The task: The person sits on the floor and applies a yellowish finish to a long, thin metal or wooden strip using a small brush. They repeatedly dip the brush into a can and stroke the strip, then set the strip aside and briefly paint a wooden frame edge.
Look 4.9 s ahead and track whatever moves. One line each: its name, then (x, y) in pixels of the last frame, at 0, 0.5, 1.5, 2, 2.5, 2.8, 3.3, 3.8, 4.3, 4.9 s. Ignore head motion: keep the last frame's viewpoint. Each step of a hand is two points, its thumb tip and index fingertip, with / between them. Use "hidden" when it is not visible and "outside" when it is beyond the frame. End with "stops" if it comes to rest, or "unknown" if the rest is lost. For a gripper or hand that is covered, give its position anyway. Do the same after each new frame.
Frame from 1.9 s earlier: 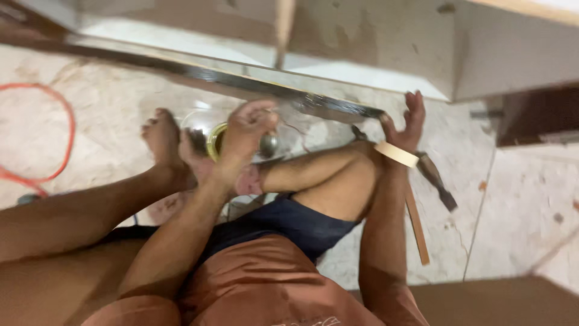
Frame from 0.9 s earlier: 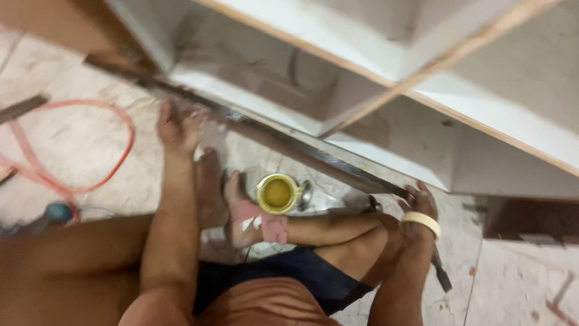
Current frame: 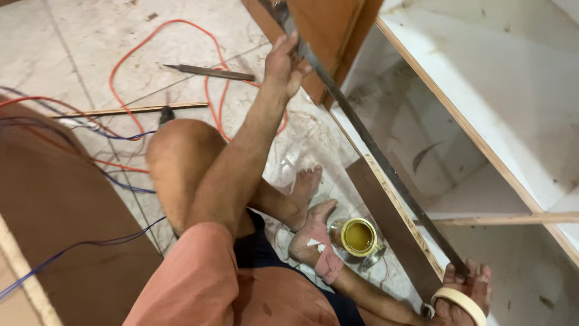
long thin dark strip: (339, 98) (258, 53) (143, 121) (205, 153) stops
brown plywood board: (394, 222) (394, 222) (394, 222) (394, 222) (394, 222) (394, 222) (386, 232) (446, 323) outside outside
small flat gray spreader: (295, 43) (217, 66) (94, 101) hidden hidden hidden hidden hidden (307, 124) (358, 182)
left hand: (293, 33)/(295, 36) outside (102, 98)/(104, 98) (330, 174)/(331, 175) (324, 186)/(324, 189) (343, 198)/(337, 204) (354, 192)/(349, 194) (351, 136)/(350, 134) (308, 128)/(307, 127) (346, 179)/(350, 179)
right hand: (488, 280)/(482, 270) (407, 167)/(409, 160) (265, 163)/(273, 151) (319, 234)/(325, 213) outside (387, 263)/(399, 257) (397, 262)/(411, 250) outside outside outside

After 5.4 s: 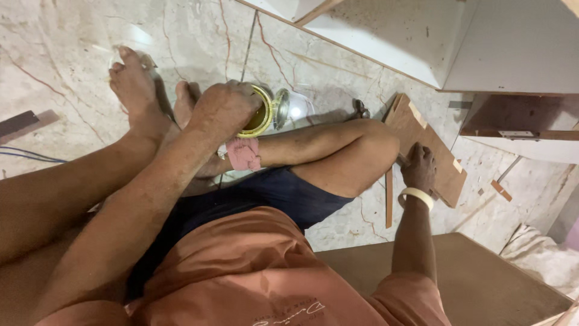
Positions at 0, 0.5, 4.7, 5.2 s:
small flat gray spreader: (210, 69) (238, 108) hidden hidden
left hand: (246, 109)/(248, 105) (230, 96)/(226, 94) outside outside
right hand: (404, 158)/(418, 140) (389, 112)/(405, 95) (342, 88)/(341, 77) (341, 88)/(342, 77)

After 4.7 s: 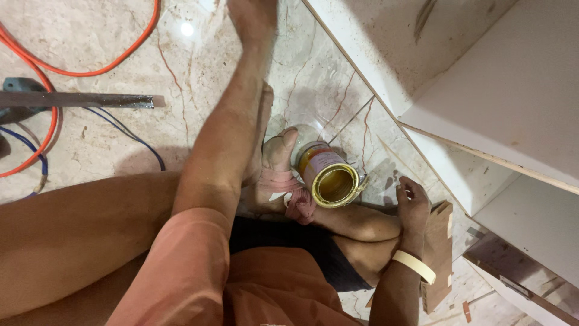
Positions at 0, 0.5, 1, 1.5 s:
left hand: outside outside (294, 24)/(291, 25) outside

